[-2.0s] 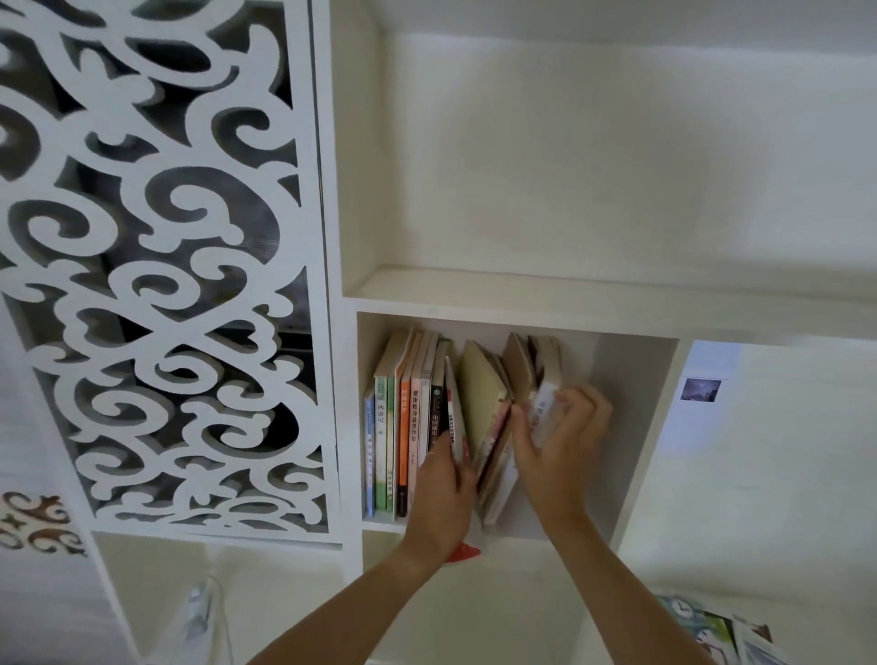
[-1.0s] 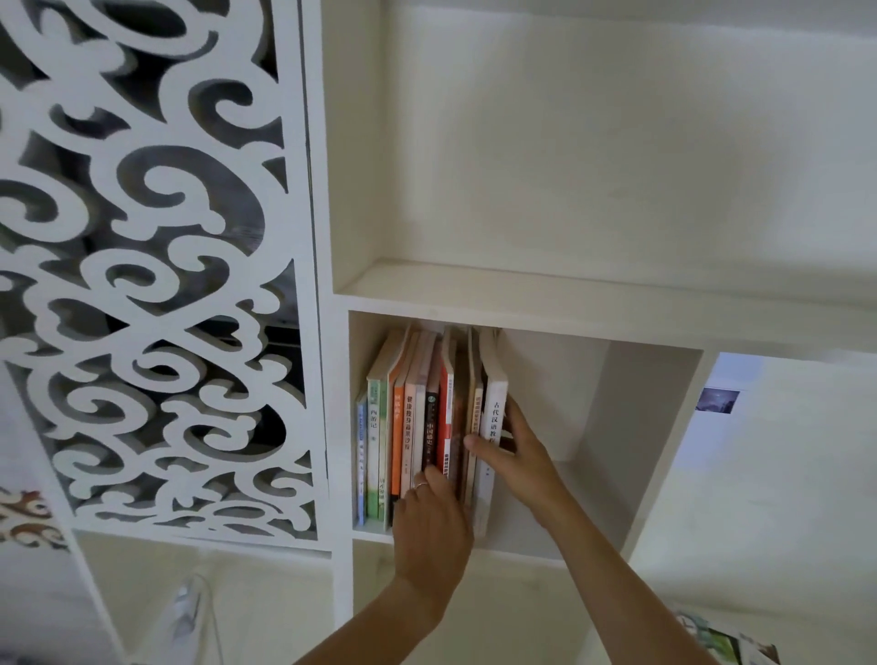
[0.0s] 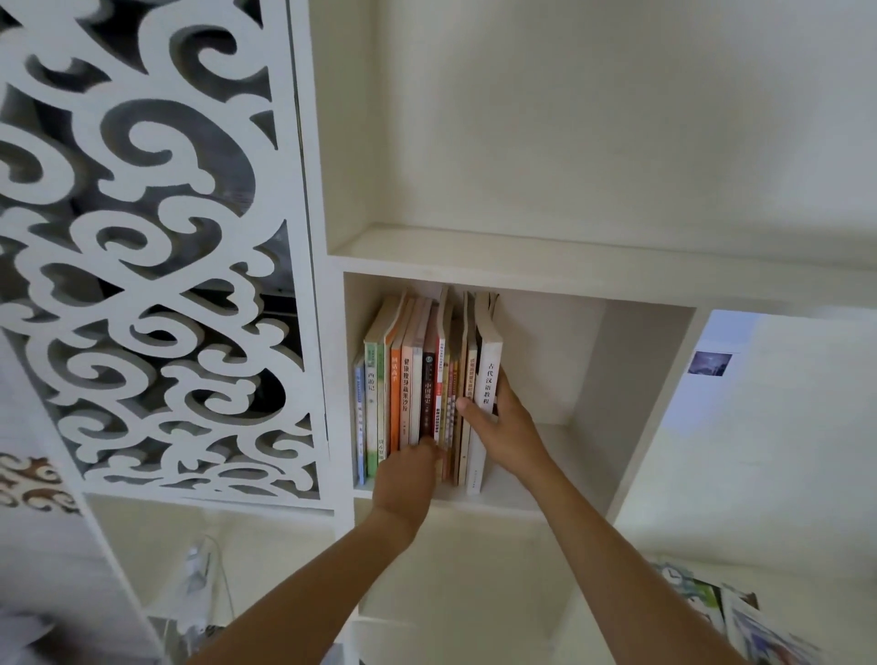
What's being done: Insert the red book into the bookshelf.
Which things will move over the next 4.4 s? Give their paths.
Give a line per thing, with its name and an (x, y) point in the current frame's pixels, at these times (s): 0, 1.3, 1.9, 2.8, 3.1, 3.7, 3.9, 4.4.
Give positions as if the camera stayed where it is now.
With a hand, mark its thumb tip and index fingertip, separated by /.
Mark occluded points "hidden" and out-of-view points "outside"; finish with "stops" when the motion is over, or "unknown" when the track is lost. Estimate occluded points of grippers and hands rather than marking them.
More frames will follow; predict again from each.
thick brown book with white spine: (485, 398) (480, 391) (482, 388) (483, 373) (482, 376) (482, 393) (485, 394) (501, 396)
thin red and white book: (440, 384) (436, 394) (436, 394) (436, 394) (436, 394) (436, 394) (438, 398) (455, 396)
thin green book with blue spine: (360, 420) (360, 420) (360, 420) (338, 377) (341, 377) (350, 386) (357, 382) (385, 369)
thin white book with orange trim: (388, 384) (388, 384) (388, 384) (388, 384) (388, 384) (388, 384) (390, 390) (415, 374)
row of assorted paperback books: (408, 384) (411, 393) (411, 395) (412, 395) (412, 394) (414, 394) (416, 397) (435, 390)
tan paperback book: (470, 377) hidden hidden hidden hidden (467, 384) (472, 383) (488, 386)
left hand: (436, 455)/(439, 442) (388, 359)/(386, 333) (374, 404)/(347, 377) (364, 386)/(362, 385) (370, 392)/(351, 387) (371, 412)/(361, 407) (370, 406)/(370, 414) (441, 418)/(390, 375)
right hand: (458, 399)/(469, 367) (443, 367)/(459, 328) (444, 383)/(462, 327) (442, 386)/(464, 330) (457, 389)/(469, 326) (453, 408)/(481, 368) (454, 414)/(479, 372) (463, 440)/(496, 384)

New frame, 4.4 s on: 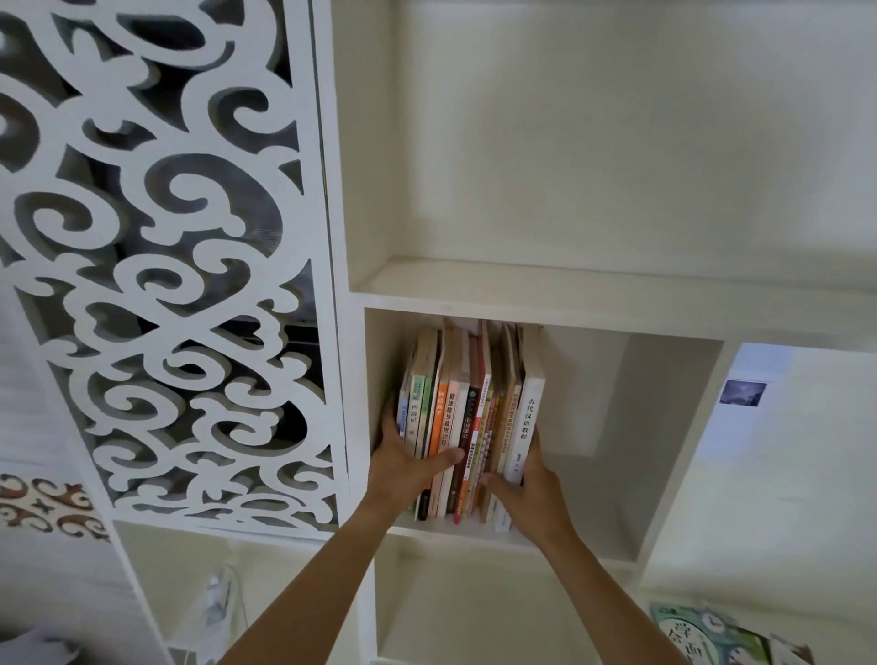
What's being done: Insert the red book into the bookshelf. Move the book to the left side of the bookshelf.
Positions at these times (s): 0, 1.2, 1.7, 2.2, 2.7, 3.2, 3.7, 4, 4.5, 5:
thick brown book with white spine: (522, 428) (607, 433) (613, 434) (617, 432) (607, 432) (546, 421) (533, 417) (532, 413) (515, 405) (525, 420)
thin red and white book: (476, 428) (558, 432) (551, 431) (557, 432) (538, 429) (479, 426) (459, 427) (454, 414) stops
thin green book with blue spine: (404, 409) (488, 413) (481, 408) (488, 406) (473, 402) (414, 398) (390, 410) (404, 450) stops
thin white book with orange trim: (434, 411) (528, 407) (516, 406) (523, 407) (501, 402) (436, 398) (407, 390) (413, 408) stops
row of assorted paperback books: (455, 422) (536, 428) (531, 427) (537, 428) (521, 426) (462, 423) (441, 421) stops
tan paperback book: (508, 418) (605, 426) (605, 426) (610, 425) (595, 424) (524, 417) (501, 417) stops
left hand: (461, 451)/(409, 406) (582, 471)/(487, 408) (573, 468)/(486, 406) (575, 467)/(494, 406) (557, 465)/(481, 403) (499, 452)/(431, 407) (480, 457)/(406, 424) (523, 450)/(511, 436) (533, 440)/(521, 422) (559, 455)/(514, 423)
right hand: (483, 473)/(517, 415) (577, 464)/(607, 423) (591, 466)/(605, 444) (596, 462)/(609, 440) (585, 463)/(593, 447) (525, 452)/(537, 433) (518, 448)/(532, 427) (518, 458)/(526, 440) (500, 477)/(516, 459) (508, 491)/(520, 475)

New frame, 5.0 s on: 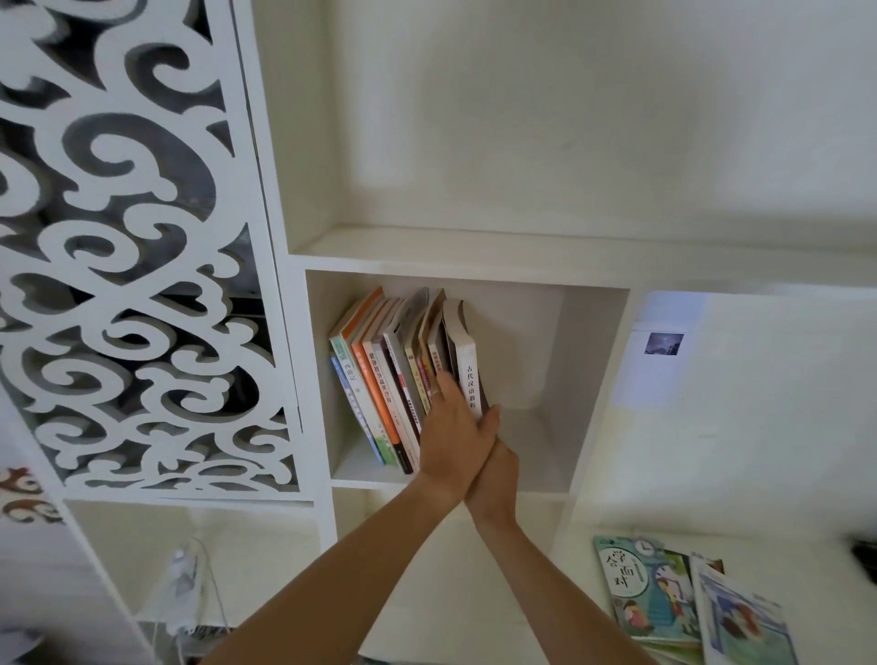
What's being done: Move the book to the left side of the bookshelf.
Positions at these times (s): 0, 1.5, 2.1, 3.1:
thick brown book with white spine: (467, 373) (296, 466) (294, 455) (387, 404)
thin red and white book: (404, 377) (405, 344) (420, 345) (512, 328)
thin green book with blue spine: (356, 409) hidden hidden (438, 347)
row of assorted paperback books: (391, 387) (397, 370) (406, 374) (483, 370)
left hand: (497, 401)/(456, 376) (281, 486)/(259, 452) (289, 483)/(265, 453) (385, 423)/(363, 396)
right hand: (453, 438)/(465, 424) (365, 421)/(366, 377) (345, 404)/(357, 341) (439, 370)/(461, 323)

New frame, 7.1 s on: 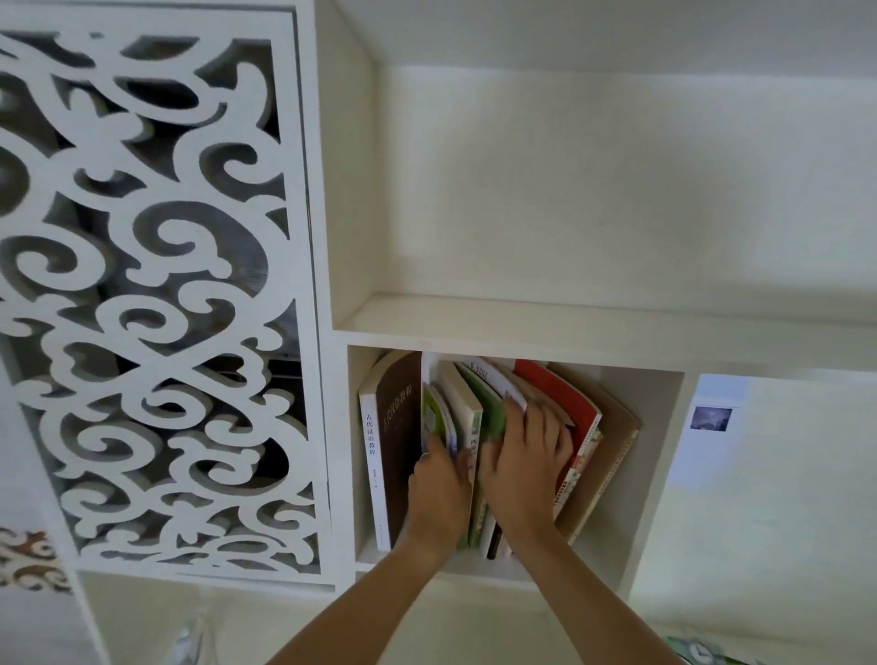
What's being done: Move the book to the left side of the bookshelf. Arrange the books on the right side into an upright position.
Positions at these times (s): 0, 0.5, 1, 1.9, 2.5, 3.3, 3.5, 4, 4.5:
thin red and white book: hidden (573, 438) (573, 438) (573, 438) (573, 438) (573, 438) (573, 438) (563, 394) (475, 407)
thin green book with blue spine: (438, 425) (381, 455) (379, 481) (382, 454) (410, 467) (546, 474) (583, 503) (648, 522) (590, 475)
thin white book with orange trim: hidden hidden (422, 437) hidden hidden (403, 450) stops
row of assorted paperback books: hidden hidden (436, 450) (431, 428) (410, 412) (417, 457) stops
tan paperback book: (603, 452) (603, 452) (603, 452) (603, 452) (603, 452) (603, 452) (603, 452) (614, 431) (526, 449)
left hand: (461, 446)/(449, 438) (379, 457)/(383, 457) (378, 464)/(384, 476) (396, 462)/(392, 464) (410, 479)/(405, 476) (563, 493)/(552, 475) (564, 455)/(568, 433) (623, 481)/(596, 400) (525, 464)/(472, 398)

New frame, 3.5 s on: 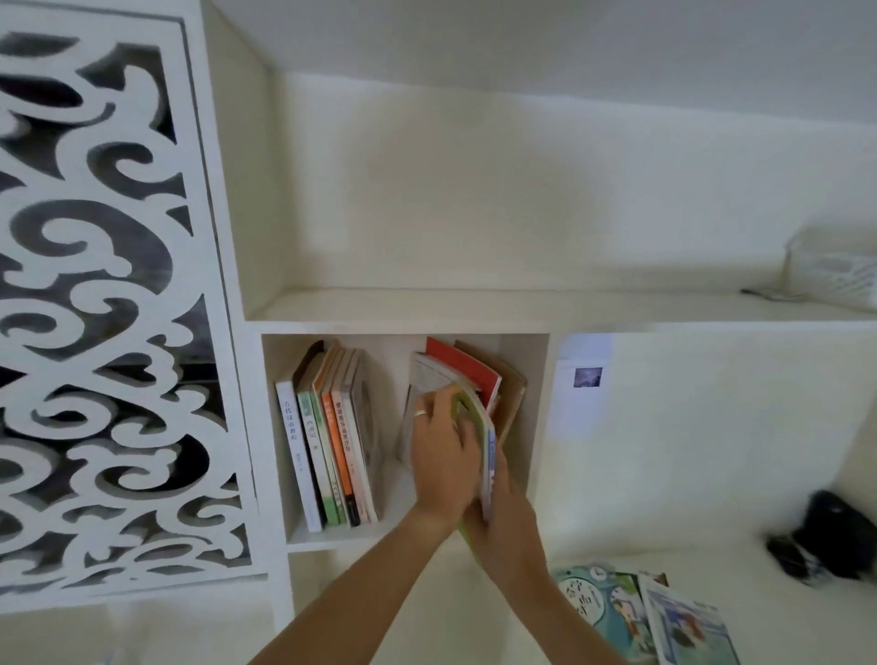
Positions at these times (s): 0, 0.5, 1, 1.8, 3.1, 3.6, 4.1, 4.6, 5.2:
thin red and white book: (473, 374) (465, 364) (389, 382) (401, 425) (370, 416) (367, 413) (364, 424) (347, 443) (271, 454)
thin green book with blue spine: (480, 446) (529, 454) (492, 431) stops
row of assorted paperback books: (340, 439) (340, 439) (340, 439) (340, 439) (352, 417) (349, 418) (333, 411) (333, 411) (354, 419)
tan paperback book: (507, 391) (510, 391) (437, 411) (427, 406) (410, 408) (401, 411) (395, 412) (383, 412) (364, 405)
left hand: (463, 410)/(465, 392) (519, 432)/(492, 367) (438, 429)/(386, 375) (409, 410)/(390, 376) (378, 450)/(354, 402) (379, 437)/(371, 432) (375, 435)/(354, 406) (355, 452)/(342, 423) (246, 471)/(231, 453)
right hand: (461, 496)/(491, 433) (516, 514)/(550, 455) (482, 470)/(507, 430) (427, 451)/(443, 427) (410, 461)/(413, 439) (379, 471)/(409, 431) (370, 487)/(417, 435) (366, 468)/(402, 430) (352, 449)/(361, 423)

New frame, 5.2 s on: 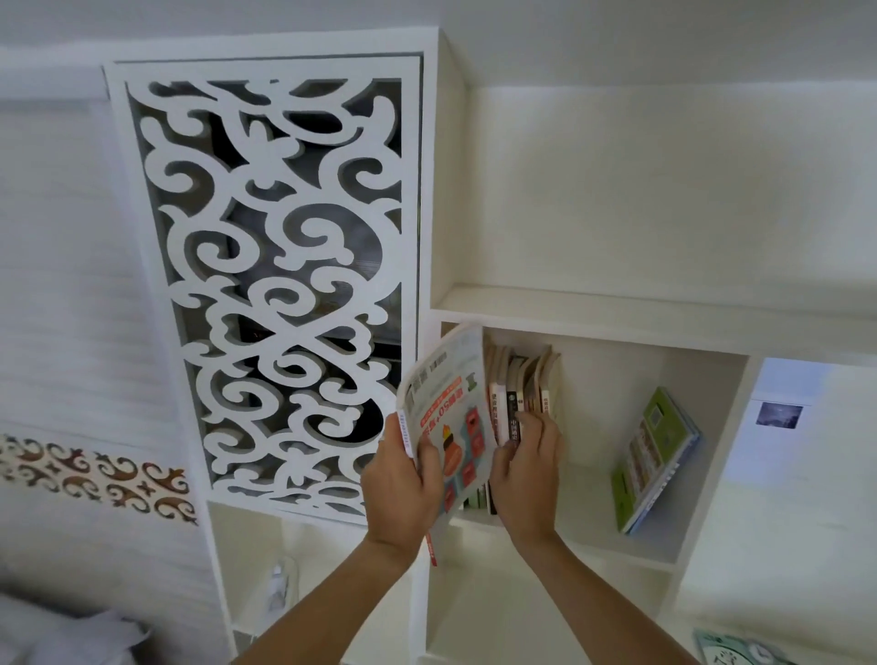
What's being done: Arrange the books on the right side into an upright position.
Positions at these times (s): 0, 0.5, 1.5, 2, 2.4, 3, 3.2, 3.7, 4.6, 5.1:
thin red and white book: (449, 428) (433, 426) (470, 400) (466, 390) (477, 385) (463, 370) (463, 370) hidden hidden hidden
thin white book with orange trim: hidden hidden hidden hidden hidden (491, 405) (491, 395) (469, 410) (446, 427) (472, 398)
row of assorted paperback books: (514, 411) (509, 422) (523, 425) (518, 418) (522, 420) (514, 425) (515, 426) (516, 426) (514, 432) (538, 434)
tan paperback book: (551, 398) (561, 400) (561, 400) (561, 400) (561, 400) (561, 400) (561, 400) (561, 400) (561, 400) (623, 415)
left hand: (427, 438)/(415, 420) (418, 435)/(407, 414) (481, 437)/(470, 414) (467, 414)/(462, 391) (485, 429)/(475, 397) (490, 412)/(488, 404) (479, 405)/(487, 410) (460, 421)/(464, 420) (425, 427)/(428, 425) (471, 413)/(471, 409)
right hand: (507, 439)/(516, 416) (459, 414)/(466, 375) (481, 407)/(490, 377) (487, 409)/(487, 384) (502, 410)/(496, 386) (506, 398)/(500, 365) (506, 399)/(498, 373) (499, 405)/(490, 373) (472, 399)/(495, 378) (499, 406)/(515, 385)

